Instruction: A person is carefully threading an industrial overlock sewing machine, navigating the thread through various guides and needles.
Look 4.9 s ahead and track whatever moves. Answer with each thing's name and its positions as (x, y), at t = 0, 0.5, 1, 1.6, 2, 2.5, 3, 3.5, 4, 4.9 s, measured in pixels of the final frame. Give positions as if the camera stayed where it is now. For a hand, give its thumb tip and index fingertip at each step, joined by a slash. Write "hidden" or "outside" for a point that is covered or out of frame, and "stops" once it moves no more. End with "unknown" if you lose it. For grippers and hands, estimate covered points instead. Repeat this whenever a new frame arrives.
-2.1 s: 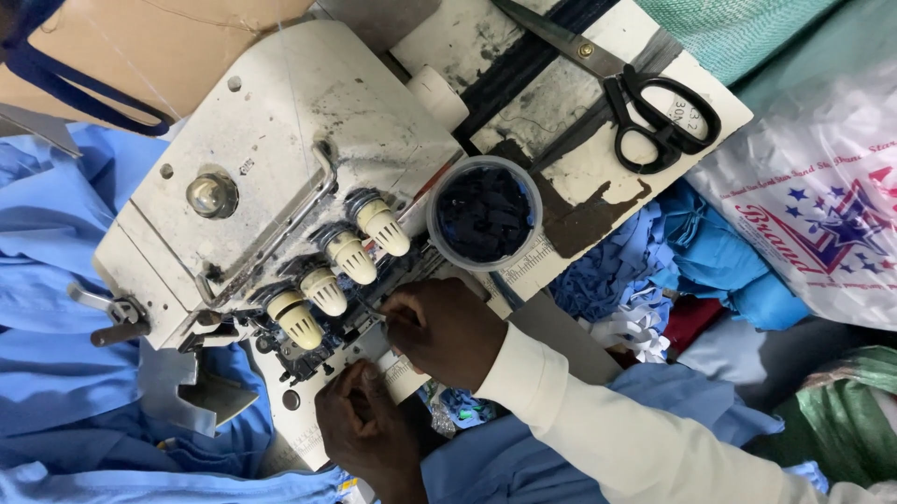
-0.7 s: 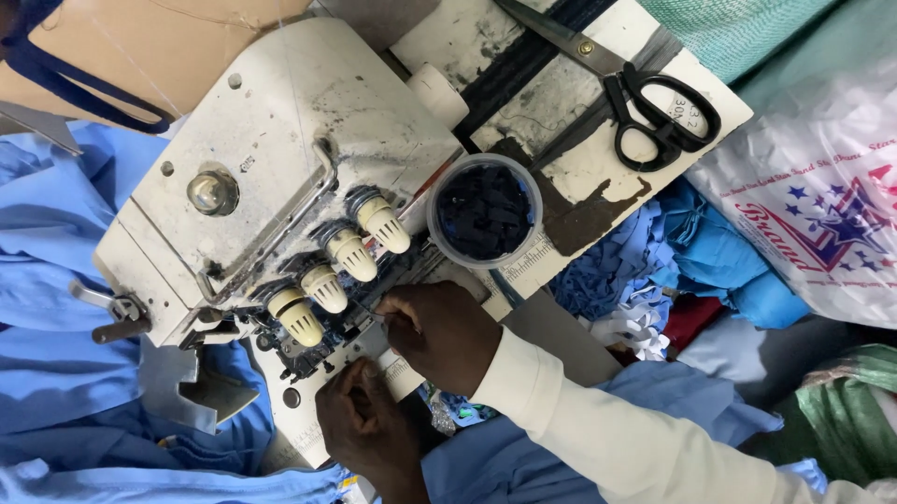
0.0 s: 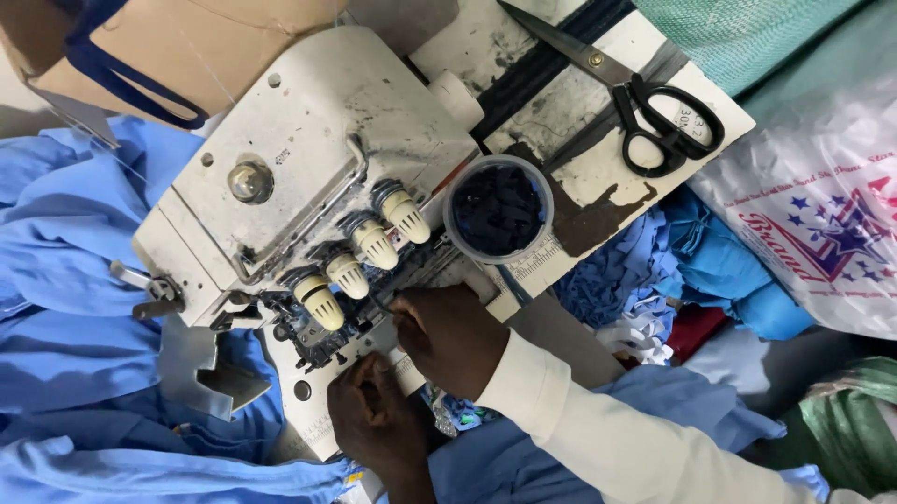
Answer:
metal tweezers: (387, 312) (391, 307) (387, 301) (393, 317) (394, 311) (393, 306) (402, 295) stops
right hand: (397, 320)/(392, 318) (401, 313)/(388, 314) (403, 308)/(386, 306) (404, 327)/(406, 335) (405, 320)/(394, 317) (409, 314)/(394, 316) (421, 307)/(404, 291) (419, 302)/(404, 289) (419, 302)/(402, 288) (415, 301)/(394, 288)

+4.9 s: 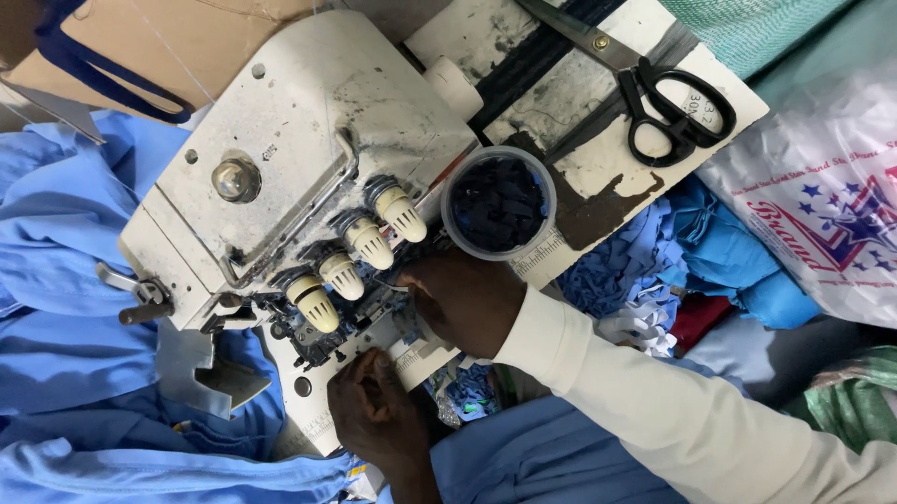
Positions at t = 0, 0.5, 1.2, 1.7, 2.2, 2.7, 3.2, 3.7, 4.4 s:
metal tweezers: (398, 288) (396, 288) (397, 289) (400, 286) (405, 285) (419, 301) (403, 296) (399, 292) (397, 300)
left hand: (379, 355)/(374, 354) (374, 368)/(376, 354) (400, 322)/(361, 296) (395, 317)/(366, 286) (399, 319)/(369, 287) (401, 323)/(370, 290) (402, 331)/(371, 297) (396, 329)/(373, 295) (402, 335)/(373, 300)
right hand: (416, 296)/(394, 282) (414, 293)/(392, 283) (411, 316)/(395, 298) (410, 300)/(401, 299) (421, 299)/(407, 284) (445, 305)/(428, 298) (420, 301)/(407, 297) (409, 292)/(412, 310) (412, 306)/(410, 308)

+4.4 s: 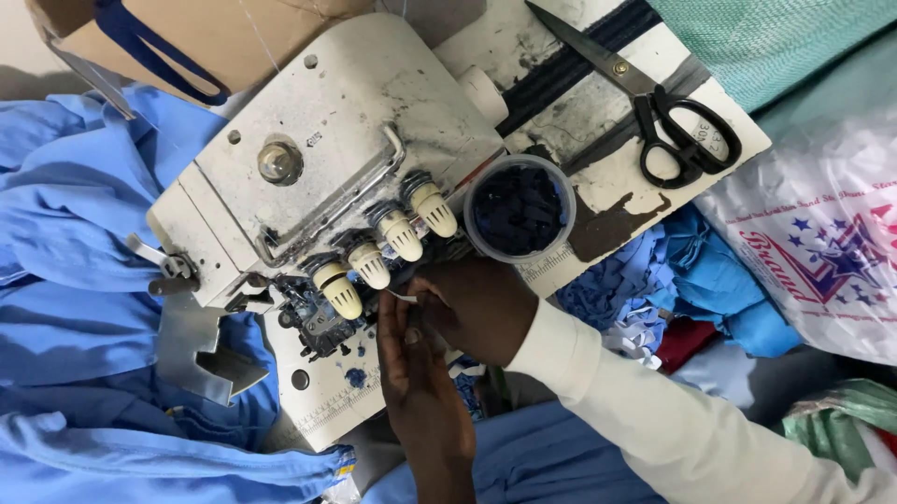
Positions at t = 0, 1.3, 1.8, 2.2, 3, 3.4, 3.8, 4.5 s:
metal tweezers: (406, 298) (408, 291) (407, 294) (405, 295) (404, 295) (403, 297) (401, 304) (400, 333)
left hand: (410, 332)/(381, 296) (361, 364)/(363, 348) (362, 363)/(365, 348) (361, 362)/(364, 347) (360, 361)/(365, 347) (362, 361)/(364, 347) (362, 367)/(362, 351) (367, 364)/(367, 346)
right hand: (421, 304)/(418, 307) (427, 298)/(423, 310) (421, 299)/(414, 303) (419, 299)/(412, 307) (419, 303)/(415, 306) (419, 302)/(411, 306) (422, 309)/(409, 307) (416, 335)/(411, 347)

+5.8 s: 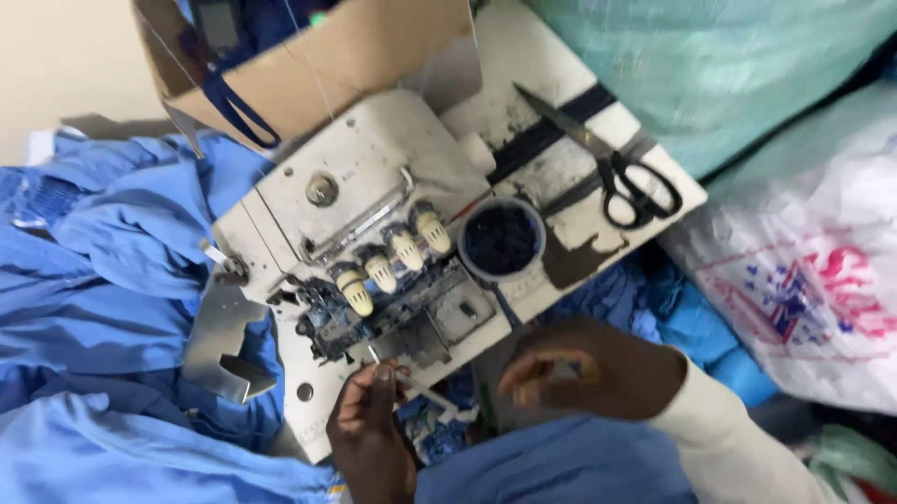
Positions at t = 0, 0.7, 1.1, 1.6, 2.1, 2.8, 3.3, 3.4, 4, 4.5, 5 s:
metal tweezers: (416, 386) (412, 377) (420, 382) (419, 389) (415, 388) (402, 374) (409, 371) (408, 374) (403, 390) (407, 390) (414, 390)
left hand: (383, 366)/(393, 362) (381, 359)/(398, 360) (389, 365)/(401, 362) (388, 371)/(397, 368) (386, 374)/(397, 371) (391, 372)/(399, 366) (383, 376)/(378, 360) (382, 376)/(378, 359) (371, 387)/(380, 383) (372, 387)/(385, 385) (375, 378)/(388, 379)
right hand: (528, 383)/(499, 380) (433, 164)/(438, 182) (346, 206)/(373, 226) (355, 194)/(367, 209) (376, 220)/(372, 182) (409, 379)/(391, 358) (426, 376)/(421, 375) (427, 379)/(416, 376) (419, 394)/(405, 392) (419, 393)/(410, 395) (430, 395)/(426, 404)

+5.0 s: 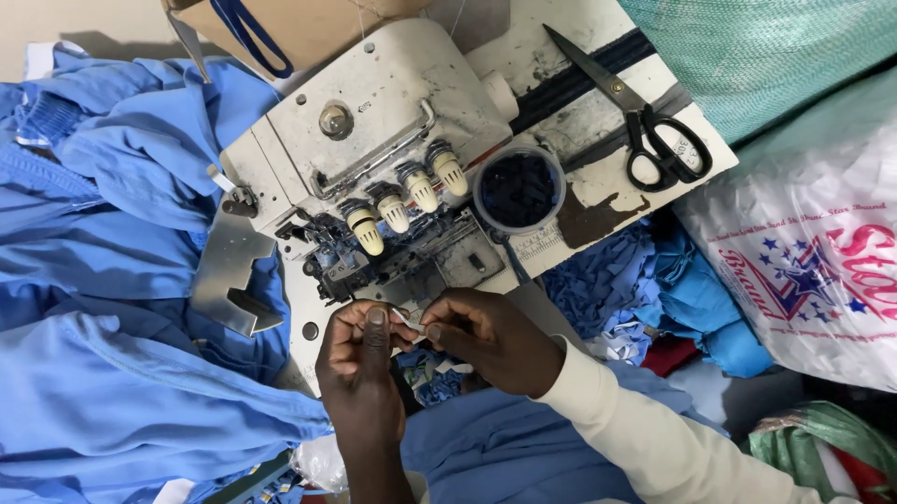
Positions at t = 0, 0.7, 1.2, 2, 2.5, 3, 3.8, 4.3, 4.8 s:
left hand: (378, 311)/(390, 314) (374, 323)/(389, 324) (372, 325)/(391, 330) (376, 316)/(397, 326) (377, 319)/(397, 326) (377, 322)/(395, 327) (383, 318)/(396, 321) (374, 322)/(387, 321) (367, 324)/(385, 331)

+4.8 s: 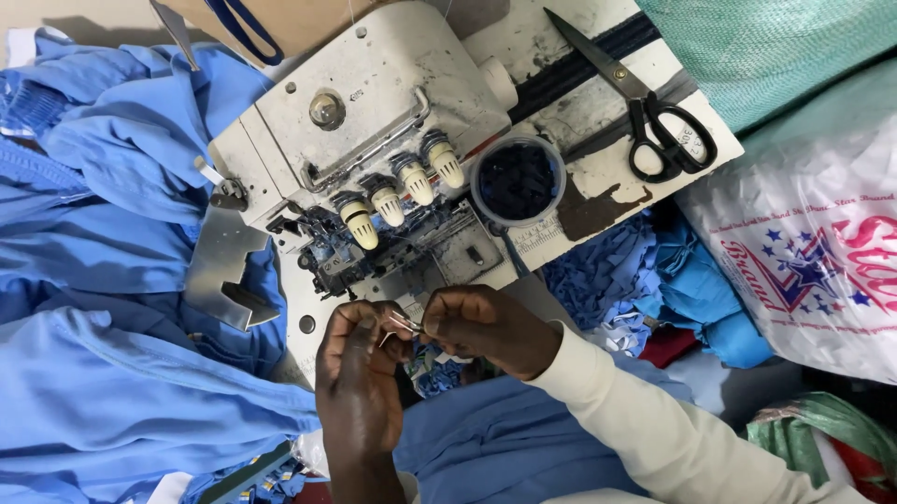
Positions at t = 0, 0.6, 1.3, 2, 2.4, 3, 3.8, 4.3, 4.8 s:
metal tweezers: (413, 326) (409, 332) (394, 337) (401, 331) (418, 284) (409, 259) stops
left hand: (365, 318)/(384, 325) (359, 325)/(381, 335) (357, 332)/(375, 337) (346, 319)/(363, 319) (338, 317)/(342, 317) (331, 310)/(331, 310) stops
right hand: (429, 325)/(432, 338) (425, 333)/(428, 346) (406, 336)/(409, 345) (415, 327)/(427, 338) (424, 282)/(431, 295) (410, 262)/(411, 276) (407, 256)/(408, 270) stops

